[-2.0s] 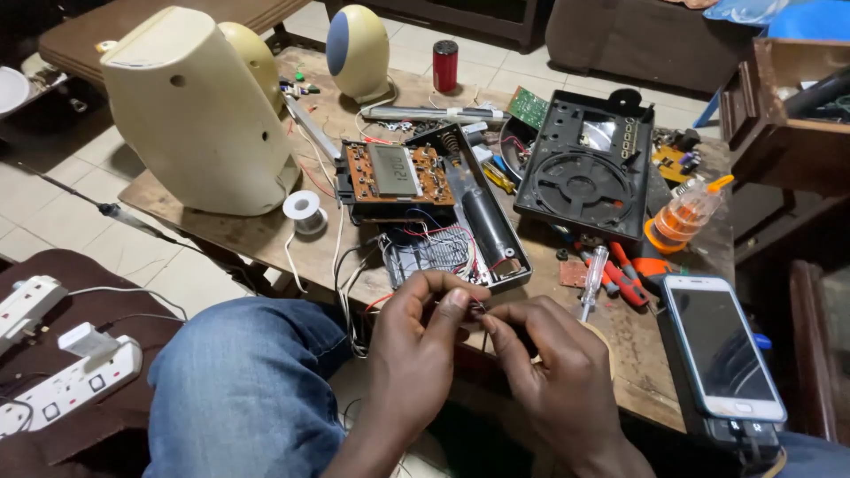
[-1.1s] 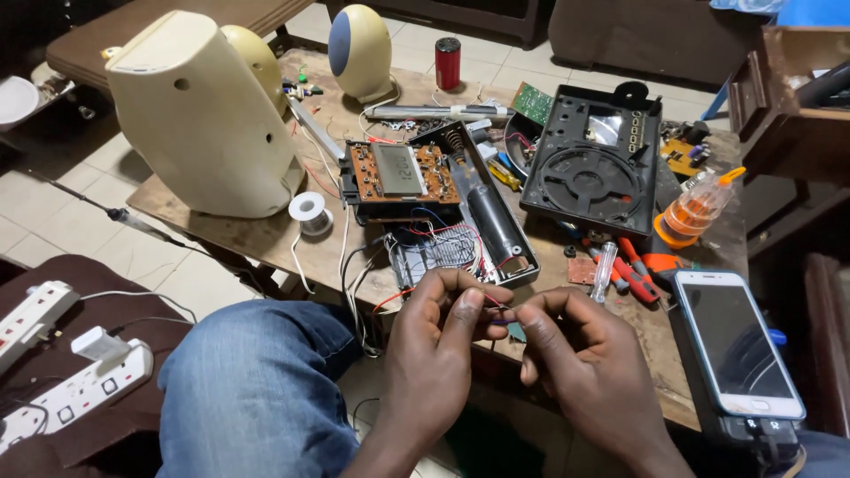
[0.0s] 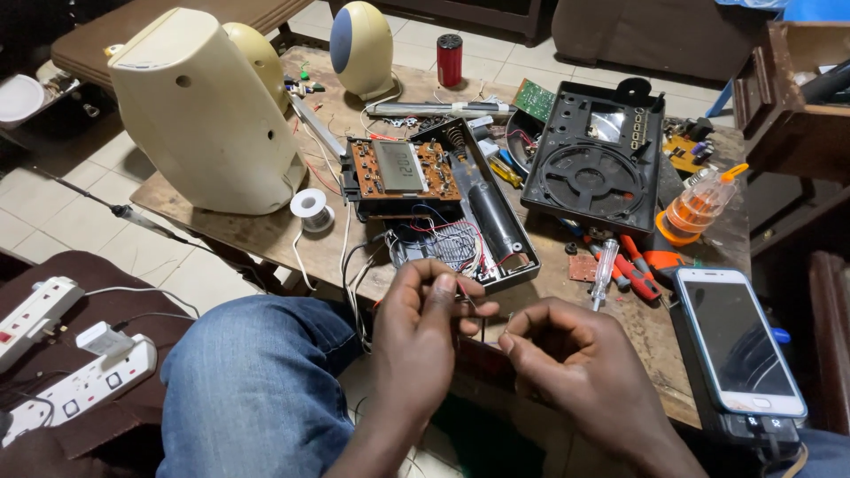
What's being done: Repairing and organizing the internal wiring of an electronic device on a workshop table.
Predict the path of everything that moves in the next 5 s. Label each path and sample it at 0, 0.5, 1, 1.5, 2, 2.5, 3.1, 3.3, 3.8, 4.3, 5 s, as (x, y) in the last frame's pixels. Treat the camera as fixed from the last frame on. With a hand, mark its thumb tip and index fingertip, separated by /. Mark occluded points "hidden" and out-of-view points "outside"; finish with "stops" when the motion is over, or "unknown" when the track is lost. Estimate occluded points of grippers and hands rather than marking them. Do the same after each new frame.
bundle of thin coloured wires: (470, 303) (492, 296) (505, 313) (505, 307) (499, 318) (496, 316) (498, 315) (497, 318) (508, 309) (514, 307) (517, 326)
left hand: (445, 276)/(458, 281) (472, 283)/(486, 285) (498, 302)/(505, 302) (492, 290)/(500, 287) (482, 290)/(489, 292) (479, 285)/(484, 288) (483, 286)/(486, 285) (482, 286)/(487, 285) (487, 286)/(495, 289) (493, 300)/(504, 296) (495, 298)/(501, 307)
right hand: (504, 341)/(508, 344) (508, 337)/(501, 325) (506, 332)/(503, 331) (517, 322)/(518, 316) (517, 322)/(518, 315) (515, 330)/(535, 300) (517, 322)/(511, 309) (512, 324)/(510, 317) (530, 311)/(525, 304) (531, 312)/(526, 304) (537, 327)/(533, 334)

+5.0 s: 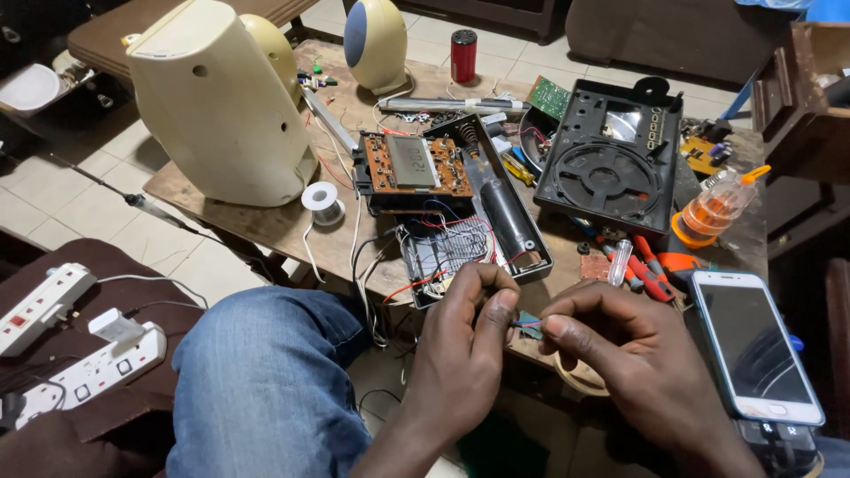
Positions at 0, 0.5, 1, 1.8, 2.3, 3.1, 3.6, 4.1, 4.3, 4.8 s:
bundle of thin coloured wires: (529, 323) (543, 338) (537, 337) (535, 336) (531, 336) (533, 331) (529, 331) (534, 322) (540, 320) (532, 317)
left hand: (508, 295)/(513, 303) (531, 314)/(537, 316) (521, 304)/(529, 311) (523, 305)/(526, 311) (515, 303)/(520, 312) (513, 301)/(518, 308) (513, 301)/(515, 309) (518, 304)/(527, 306) (529, 308)/(535, 311) (517, 298)/(525, 308)
right hand: (548, 324)/(544, 332) (558, 331)/(569, 355) (565, 352)/(553, 312) (562, 356)/(551, 338) (550, 354)/(571, 345) (560, 349)/(557, 332) (552, 343)/(548, 336) (557, 335)/(548, 328) (559, 333)/(552, 330) (543, 330)/(568, 310)

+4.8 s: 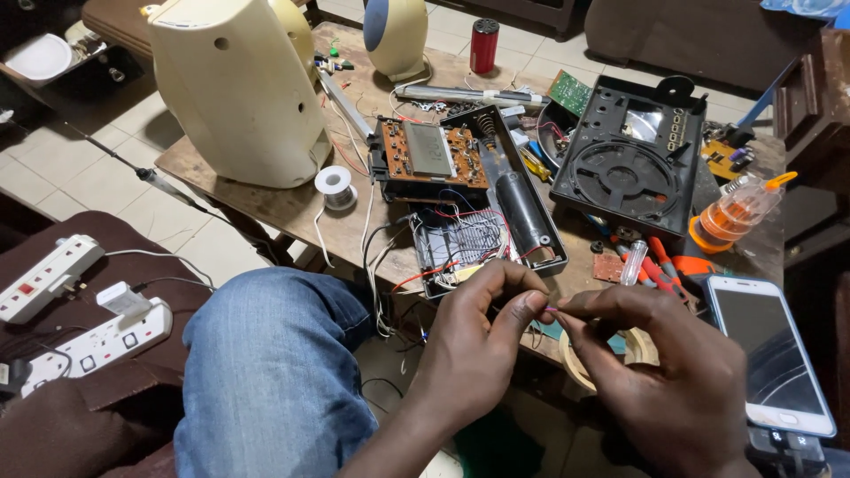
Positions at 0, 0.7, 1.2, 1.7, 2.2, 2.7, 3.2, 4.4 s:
bundle of thin coloured wires: (551, 311) (556, 307) (547, 298) (552, 307) (561, 322) (561, 328) (561, 317) (555, 306)
left hand: (538, 291)/(545, 301) (541, 289)/(553, 291) (531, 281)/(536, 285) (532, 282)/(538, 286) (556, 304)/(559, 305) (557, 304)/(557, 304) (549, 297)/(559, 297) (546, 293)/(553, 286)
right hand: (562, 324)/(589, 305) (575, 304)/(573, 282) (564, 303)/(561, 304) (586, 301)/(561, 302) (575, 318)/(572, 307) (571, 328)/(565, 308) (571, 319)/(570, 310) (565, 304)/(562, 315)

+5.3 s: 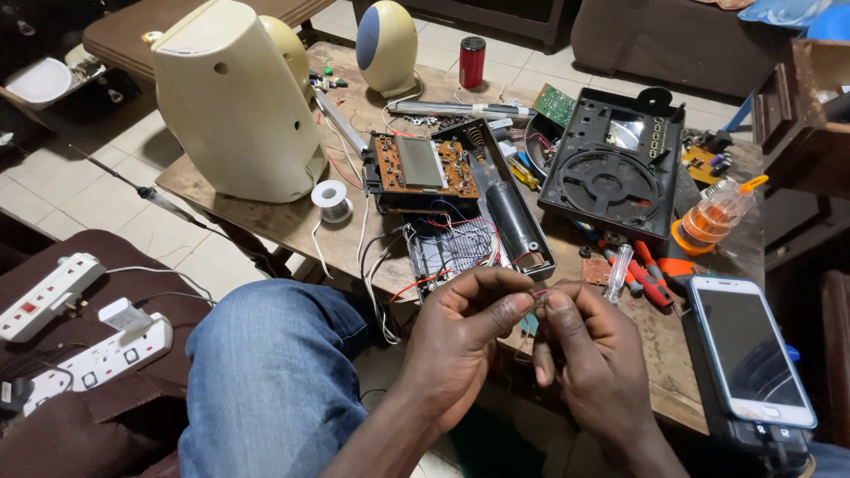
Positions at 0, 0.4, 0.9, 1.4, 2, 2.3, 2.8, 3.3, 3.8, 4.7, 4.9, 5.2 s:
bundle of thin coloured wires: (538, 295) (532, 290) (536, 294) (509, 287) (506, 281) (541, 306) (511, 266) (501, 315) (507, 312) (502, 312) stops
left hand: (530, 304)/(528, 286) (520, 293)/(518, 275) (526, 300)/(521, 281) (508, 279)/(509, 273) (500, 279)/(503, 275) (538, 305)/(538, 298) (372, 125)/(352, 133) (396, 158)/(371, 155) (386, 156)/(382, 126) (393, 155)/(386, 123) (406, 145)/(387, 124) (404, 157)/(382, 136)
right hand: (552, 296)/(533, 323) (543, 303)/(541, 290) (548, 302)/(533, 307) (513, 317)/(517, 294) (499, 325)/(502, 280) (510, 317)/(493, 299) (498, 270)/(510, 272) (485, 331)/(499, 331) (492, 330)/(507, 325) (484, 330)/(500, 328) stops

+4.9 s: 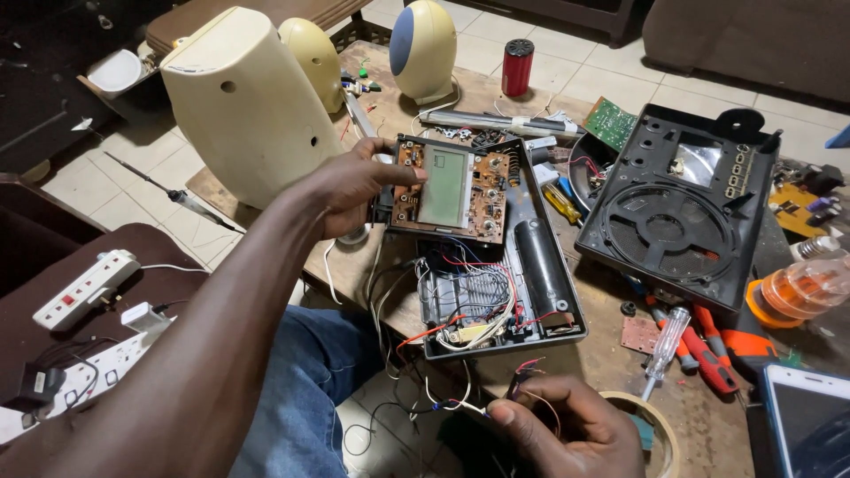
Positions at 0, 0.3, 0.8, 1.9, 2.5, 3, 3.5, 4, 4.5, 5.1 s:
bundle of thin coloured wires: (517, 382) (515, 384) (526, 385) (545, 391) (523, 397) (515, 418) (521, 413) (520, 399) (525, 394) (527, 392)
brown circuit board with LCD: (446, 189) (445, 191) (450, 189) (479, 193) stops
left hand: (425, 179)/(410, 149) (424, 188)/(404, 161) (429, 186)/(398, 150) (462, 176)/(445, 126) (453, 169)/(429, 134) (447, 174)/(419, 146) (371, 224)/(394, 210) (414, 244)/(415, 238) (411, 238)/(398, 228) (404, 234)/(406, 231)
right hand: (493, 402)/(513, 403) (492, 403)/(513, 404) (508, 389)/(525, 396) (526, 400)/(539, 394) (504, 404)/(516, 409) (482, 419)/(483, 415) (489, 412)/(501, 412) (498, 399)/(511, 406) (504, 403)/(517, 409) (506, 402)/(517, 406)

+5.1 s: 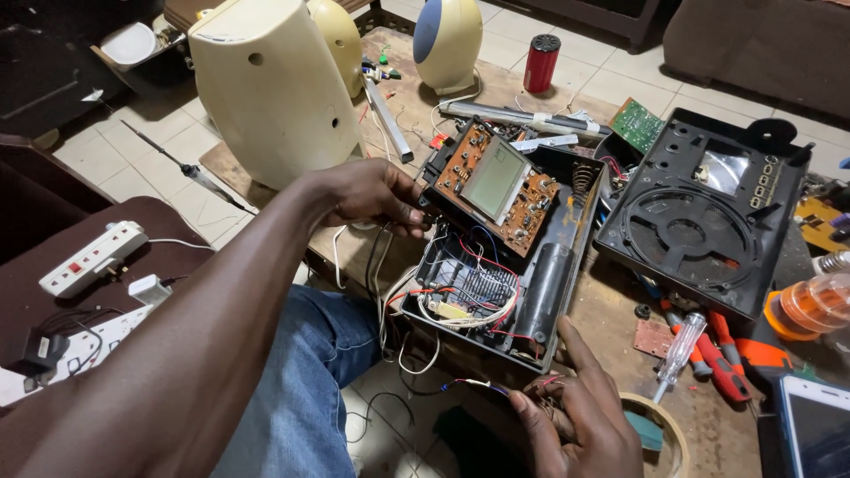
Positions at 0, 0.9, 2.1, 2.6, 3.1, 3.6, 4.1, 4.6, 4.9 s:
bundle of thin coloured wires: (539, 385) (541, 389) (546, 383) (545, 380) (542, 380) (550, 402) (526, 345) (547, 368) (558, 381)
right hand: (518, 394)/(528, 398) (518, 399)/(534, 404) (529, 391)/(544, 390) (528, 389)/(547, 403) (524, 392)/(542, 384) (536, 402)/(533, 401) (542, 388)/(527, 385) (571, 393)/(575, 378) (572, 388)/(579, 366)

